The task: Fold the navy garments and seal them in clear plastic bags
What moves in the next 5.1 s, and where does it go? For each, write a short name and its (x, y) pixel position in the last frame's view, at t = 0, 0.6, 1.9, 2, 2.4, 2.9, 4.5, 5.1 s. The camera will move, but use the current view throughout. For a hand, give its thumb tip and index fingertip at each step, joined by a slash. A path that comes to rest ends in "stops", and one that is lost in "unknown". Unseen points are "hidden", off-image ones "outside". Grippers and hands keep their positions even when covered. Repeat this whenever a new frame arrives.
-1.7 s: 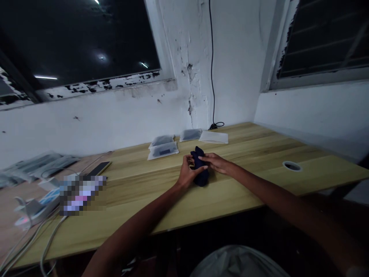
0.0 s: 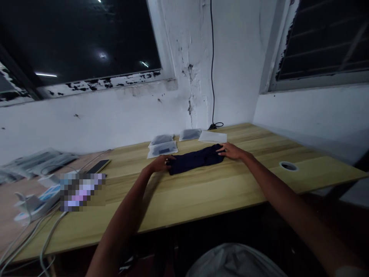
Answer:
navy garment: (196, 159) (203, 181) (202, 162) (201, 161) (196, 155) (200, 161) (209, 164) (213, 168)
left hand: (172, 168)/(176, 161) (174, 161)/(177, 157) (189, 170)/(185, 164) (188, 177)/(186, 170) (180, 174)/(184, 163) (179, 174)/(179, 174) (180, 174)/(188, 164) (188, 177)/(194, 177)
right hand: (219, 155)/(216, 152) (220, 152)/(218, 153) (226, 166)/(222, 161) (229, 171)/(220, 164) (218, 157)/(212, 153) (222, 155)/(218, 153) (229, 147)/(234, 150) (223, 142)/(223, 140)

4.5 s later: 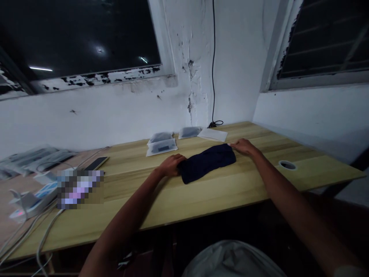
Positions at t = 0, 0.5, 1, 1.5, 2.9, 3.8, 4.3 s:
navy garment: (208, 162) (212, 167) (207, 175) (201, 169) (206, 146) (216, 138) (193, 176)
translucent plastic bag: (213, 135) (213, 135) (213, 135) (213, 135) (213, 135) (196, 155) hidden
left hand: (179, 172)/(187, 162) (186, 176)/(193, 176) (194, 168)/(195, 166) (194, 166)/(190, 161) (188, 162)/(186, 159) (188, 166)/(190, 165) unknown
right hand: (228, 145)/(233, 149) (223, 141)/(223, 138) (201, 168)/(200, 171) (203, 172)/(195, 153) (204, 147)/(202, 144) (218, 136)/(219, 132) (201, 172)/(190, 171)

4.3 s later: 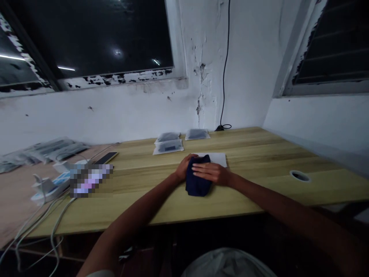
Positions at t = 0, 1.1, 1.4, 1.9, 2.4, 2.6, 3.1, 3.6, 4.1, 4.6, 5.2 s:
navy garment: (198, 178) (202, 159) (202, 156) (196, 157) (201, 154) (203, 151) (204, 154) (204, 153) (205, 153) (202, 150) (203, 157)
translucent plastic bag: hidden (205, 156) (199, 156) (194, 157) (200, 154) (204, 151) (204, 154) (204, 153) (206, 153) (202, 150) (203, 154)
right hand: (207, 175)/(196, 173) (205, 168)/(195, 164) (211, 162)/(210, 154) (208, 168)/(203, 168) (208, 159)/(208, 161) (219, 150)/(220, 151) (219, 160)/(219, 158) (214, 160)/(212, 155) (203, 167)/(202, 168) (222, 151)/(220, 152) (212, 159)/(212, 158)

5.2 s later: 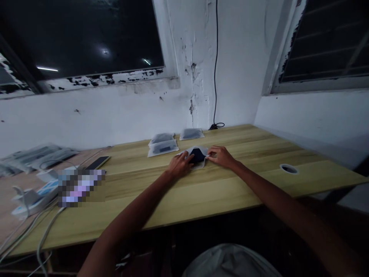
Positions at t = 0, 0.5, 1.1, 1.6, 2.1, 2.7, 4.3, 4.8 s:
navy garment: (198, 156) (199, 159) (194, 157) (190, 160) (193, 158) (199, 161) (207, 173) (204, 169)
translucent plastic bag: (198, 153) (195, 154) (211, 145) (217, 142) stops
left hand: (192, 164)/(193, 157) (193, 164)/(196, 161) (180, 148)/(183, 151) (191, 164)/(189, 156) (173, 154)/(170, 152) (189, 168)/(188, 156) (195, 167)/(188, 162) (186, 168)/(182, 157)
right hand: (206, 158)/(207, 157) (209, 158)/(208, 156) (224, 149)/(223, 149) (195, 173)/(194, 154) (213, 153)/(214, 155) (210, 159)/(213, 160) (201, 185)/(193, 167) (225, 157)/(215, 154)

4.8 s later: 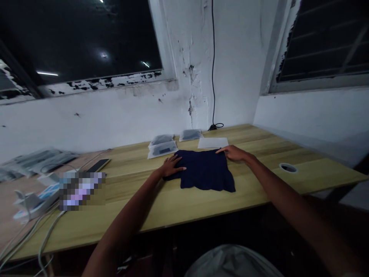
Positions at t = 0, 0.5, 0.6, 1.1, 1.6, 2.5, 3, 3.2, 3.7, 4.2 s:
navy garment: (204, 169) (201, 169) (204, 170) (202, 162) (203, 158) (207, 169) (208, 173) (205, 163) (203, 176) (203, 179)
left hand: (185, 169)/(182, 158) (180, 157)/(181, 150) (200, 172)/(201, 163) (210, 191)/(212, 177) (189, 174)/(194, 168) (186, 160)/(181, 155) (194, 166)/(191, 165) (189, 155)/(186, 153) (181, 194)/(191, 187) (181, 202)/(193, 192)
right hand: (225, 157)/(215, 155) (226, 161)/(226, 160) (228, 164)/(228, 163) (240, 166)/(233, 164) (233, 165)/(229, 164) (218, 155)/(220, 150) (221, 166)/(223, 164) (219, 152)/(218, 149) (233, 186)/(223, 183) (235, 176)/(226, 176)

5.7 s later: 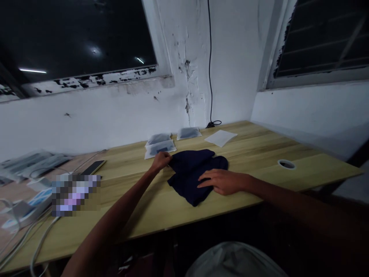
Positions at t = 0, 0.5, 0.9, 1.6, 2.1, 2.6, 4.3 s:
navy garment: (195, 172) (203, 169) (210, 194) (205, 176) (223, 168) (211, 176) hidden
translucent plastic bag: (221, 138) (221, 138) (221, 138) (221, 138) (221, 138) (221, 138) (199, 153)
left hand: (172, 158)/(171, 160) (170, 197)/(174, 175) (170, 211)/(173, 204) (176, 183)/(168, 185) (225, 186)/(220, 170) (237, 159)/(238, 161) (196, 169)/(202, 159)
right hand: (215, 186)/(196, 187) (245, 201)/(229, 180) (248, 188)/(243, 183) (229, 169)/(229, 166) (228, 157)/(228, 156) (218, 187)/(208, 169) (199, 164)/(197, 164)

